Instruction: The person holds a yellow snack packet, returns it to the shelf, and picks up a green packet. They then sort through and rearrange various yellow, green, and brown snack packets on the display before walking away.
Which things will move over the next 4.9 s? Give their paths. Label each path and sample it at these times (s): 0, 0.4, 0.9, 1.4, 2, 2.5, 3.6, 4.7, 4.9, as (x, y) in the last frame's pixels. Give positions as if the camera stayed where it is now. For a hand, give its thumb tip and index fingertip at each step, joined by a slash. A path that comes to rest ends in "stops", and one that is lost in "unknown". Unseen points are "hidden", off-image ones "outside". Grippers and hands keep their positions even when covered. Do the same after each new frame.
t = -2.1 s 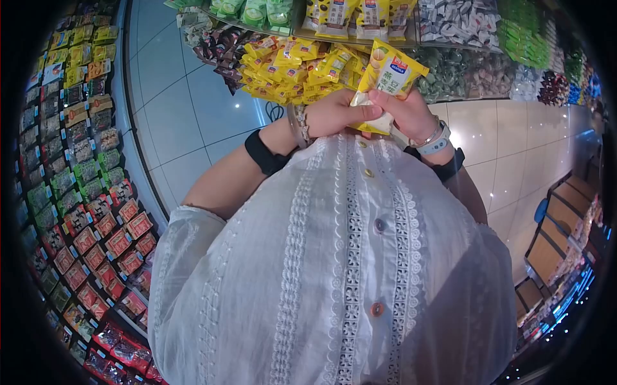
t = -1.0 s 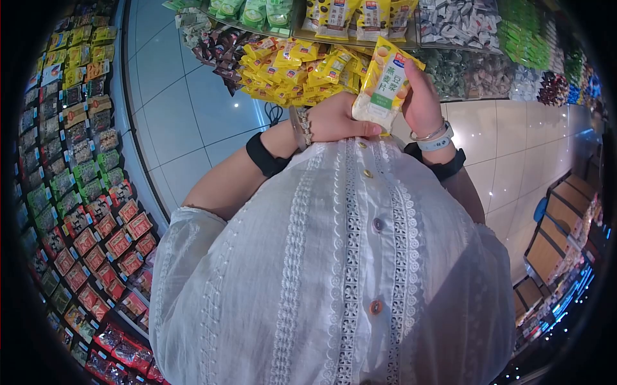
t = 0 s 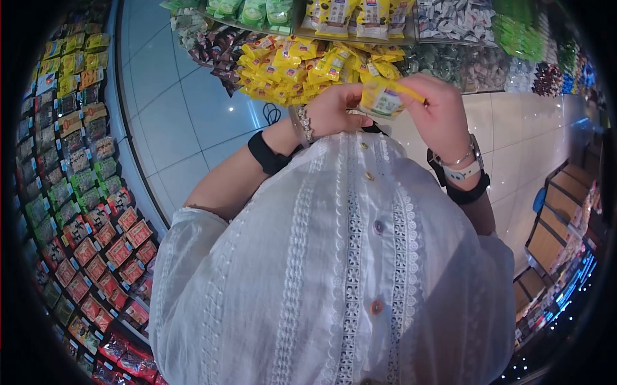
yellow oatmeal packet: (386, 98) (372, 102) (350, 121) (343, 146) (383, 82) stops
left hand: (373, 122)/(379, 99) (357, 137)/(366, 118) (319, 121)/(333, 125) (324, 145)/(329, 144) (282, 120)/(290, 118) (279, 126)/(286, 122) (280, 135)/(286, 130) (236, 122)/(242, 111) (176, 122)/(183, 113)
right hand: (396, 95)/(392, 88) (392, 80)/(384, 89) (381, 108)/(374, 113) (349, 141)/(338, 131) (401, 93)/(399, 88) (384, 76)/(380, 73) (397, 88)/(397, 89) (288, 91)/(289, 92) (253, 64)/(258, 57)

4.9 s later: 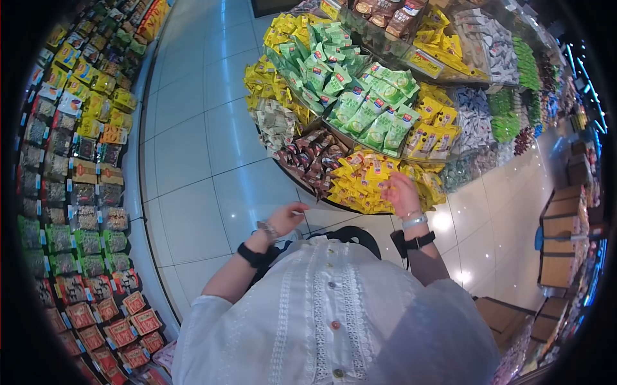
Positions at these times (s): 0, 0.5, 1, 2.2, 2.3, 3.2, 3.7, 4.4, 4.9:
green snack packet: hidden (391, 89) (389, 92) (335, 72) (323, 73) (282, 78) (281, 78) (285, 84) (276, 83)
green snack packet: hidden hidden hidden (334, 98) (324, 94) (298, 58) (296, 55) (304, 61) (293, 59)
green snack packet: hidden (393, 78) (393, 78) (393, 78) (393, 78) (390, 77) (406, 85) (392, 85) (376, 74)
left hand: (302, 218)/(307, 210) (288, 206)/(293, 198) (317, 165)/(323, 158) (315, 76)/(347, 89) (317, 66)/(344, 75) (283, 86)/(303, 77) (285, 85)/(299, 80) (288, 92)/(302, 87) (280, 90)/(293, 85)
right hand: (395, 178)/(391, 173) (422, 100)/(427, 100) (403, 97)/(409, 111) (331, 105)/(339, 96) (316, 109)/(321, 100) (395, 88)/(394, 82) (407, 100)/(416, 95) (386, 90)/(391, 91) (371, 75)/(381, 72)

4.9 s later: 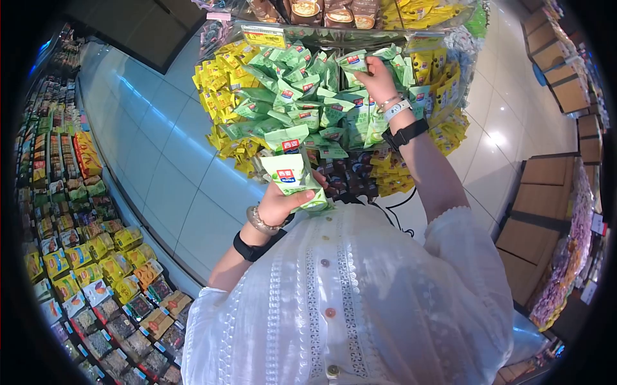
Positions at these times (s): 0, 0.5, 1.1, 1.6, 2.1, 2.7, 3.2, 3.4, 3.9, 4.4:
green snack packet: (294, 180) (286, 178) (292, 173) (304, 165) (350, 154) (372, 122) (370, 120) (373, 118) (375, 130) (375, 126)
green snack packet: (288, 142) (280, 140) (287, 135) (303, 131) (350, 135) (378, 109) (375, 106) (378, 104) (380, 116) (386, 113)
green snack packet: (357, 65) (370, 59) hidden hidden hidden hidden hidden hidden hidden hidden
left hand: (314, 195)/(316, 171) (306, 191)/(308, 169) (312, 186)/(314, 166) (322, 179)/(324, 152) (343, 157)/(348, 121) (343, 109)/(348, 101) (339, 110)/(349, 89) (342, 114)/(355, 84) (350, 125)/(361, 94) (350, 118)/(376, 95)
right hand: (355, 72)/(361, 60) (370, 80)/(364, 69) (392, 57)/(394, 52) (349, 75)/(350, 69) (404, 67)/(406, 56) (400, 68)/(408, 62) (402, 53)/(405, 55) (395, 65)/(399, 68) (390, 88)/(394, 84) (384, 80)/(386, 79)

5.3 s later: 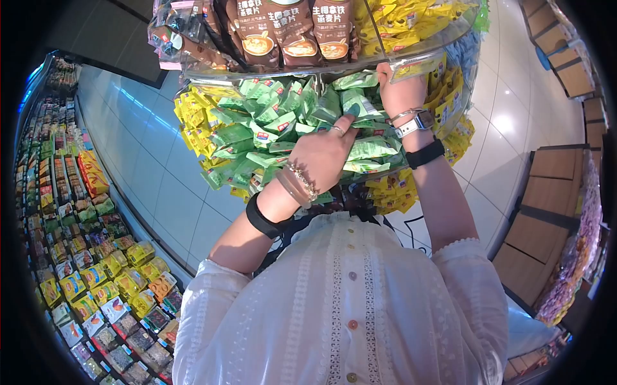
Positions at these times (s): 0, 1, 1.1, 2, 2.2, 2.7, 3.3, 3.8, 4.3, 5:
green snack packet: (364, 167) (371, 154) (371, 153) (370, 158) (370, 155) (371, 154) (371, 154) (372, 154) (372, 153) (373, 169)
green snack packet: (371, 149) (372, 137) (374, 137) (371, 142) (369, 140) (371, 139) (372, 138) (373, 138) (372, 137) (376, 151)
left hand: (333, 164)/(352, 131) (339, 158)/(354, 125) (339, 157)/(353, 125) (341, 160)/(358, 126) (341, 161)/(357, 121) (341, 159)/(356, 119) (342, 159)/(355, 116) (341, 156)/(353, 117) (344, 160)/(356, 118) (340, 169)/(357, 139)
right hand: (383, 70)/(383, 64) (380, 67)/(387, 63) (386, 69)/(393, 67) (373, 88)/(368, 80) (393, 84)/(386, 78) (387, 89)/(388, 88) (387, 76)/(386, 72) (416, 73)/(420, 69) (412, 108)/(409, 97) (378, 92)/(373, 91)

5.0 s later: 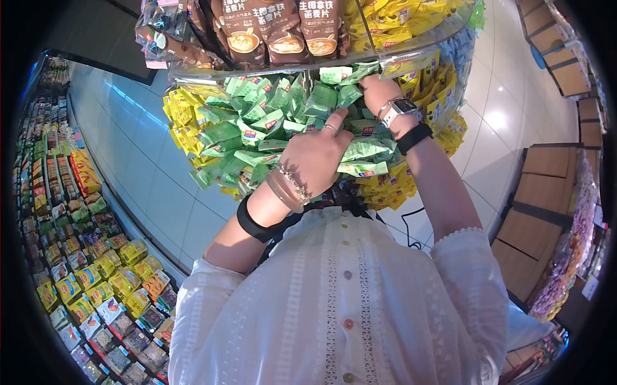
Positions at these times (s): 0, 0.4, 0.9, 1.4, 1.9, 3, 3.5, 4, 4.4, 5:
green snack packet: (362, 168) (343, 186) (333, 188) (338, 192) (341, 190) (338, 156) (353, 195) (351, 182) (349, 186) (340, 200)
green snack packet: (365, 150) (346, 168) (334, 171) (342, 174) (340, 174) (336, 139) (356, 176) (353, 165) (350, 171) (344, 183)
green snack packet: hidden hidden hidden (338, 102) (337, 90) (343, 92) (342, 91) (328, 88) (329, 92) (316, 94)
left hand: (328, 169)/(346, 137) (308, 189)/(324, 156) (298, 188)/(313, 161) (302, 191)/(317, 165) (307, 192)/(318, 165) (308, 172)/(309, 121) (316, 188)/(342, 145) (318, 174)/(335, 142) (316, 172)/(329, 150) (315, 185)/(323, 171)
right hand: (369, 89)/(363, 87) (370, 103)/(365, 79) (369, 83)/(358, 78) (364, 102)/(347, 81) (364, 97)/(359, 83) (365, 106)/(354, 84) (363, 104)/(349, 82) (337, 91)/(338, 74) (328, 89)/(333, 85) (314, 99)/(323, 86)

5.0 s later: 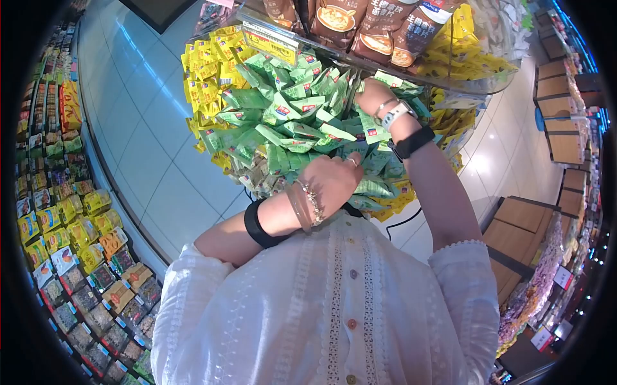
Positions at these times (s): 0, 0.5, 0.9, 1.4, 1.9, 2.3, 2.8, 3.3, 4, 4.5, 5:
green snack packet: (364, 202) (365, 199) (379, 189) (377, 204) (423, 126) (392, 108) (381, 104) hidden hidden hidden hidden
green snack packet: (372, 187) (366, 179) (367, 169) (372, 175) (341, 163) (339, 172) (335, 176) (338, 186) (379, 223) (432, 142) (414, 129)
green snack packet: (355, 94) (373, 102) stops
left hand: (344, 181)/(354, 170) (339, 196)/(359, 166) (364, 204)/(369, 157) (367, 208)/(366, 158) (341, 184)/(337, 155) (338, 191)/(334, 161) (334, 195)/(332, 165) (335, 207)/(331, 177) (367, 233)/(367, 210) (376, 169)/(381, 141) (381, 164)/(381, 131)
right hand: (352, 98)/(363, 88) (390, 176)/(390, 138) (391, 200)/(412, 177) (384, 212)/(388, 197) (434, 141)/(436, 131) (398, 111)/(396, 109) (389, 103)/(382, 100) (383, 105)/(376, 93) (387, 238)/(384, 216) (443, 155)/(440, 144) (412, 146)/(411, 132)

